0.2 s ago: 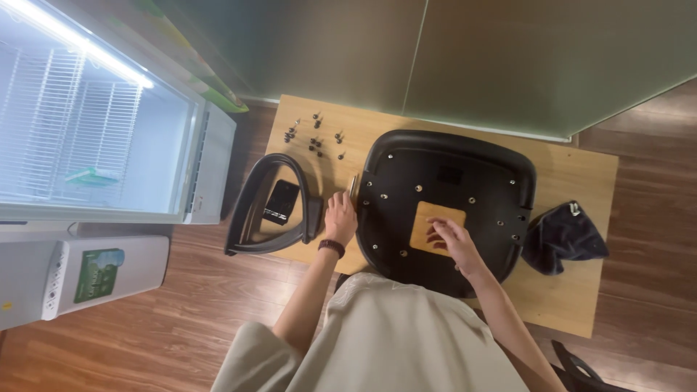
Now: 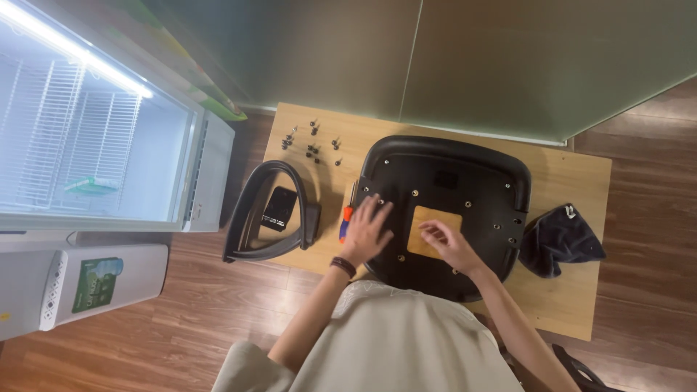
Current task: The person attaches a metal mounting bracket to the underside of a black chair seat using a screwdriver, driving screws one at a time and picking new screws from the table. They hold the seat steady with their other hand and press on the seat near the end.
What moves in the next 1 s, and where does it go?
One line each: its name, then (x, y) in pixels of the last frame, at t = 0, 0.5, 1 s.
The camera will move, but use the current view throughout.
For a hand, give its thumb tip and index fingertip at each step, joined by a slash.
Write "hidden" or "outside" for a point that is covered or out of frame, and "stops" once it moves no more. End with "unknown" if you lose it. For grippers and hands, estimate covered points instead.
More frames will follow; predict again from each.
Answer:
left hand: (387, 230)/(385, 202) (398, 250)/(397, 214) (397, 253)/(395, 215)
right hand: (424, 235)/(420, 229) (438, 244)/(448, 213) (436, 272)/(444, 225)

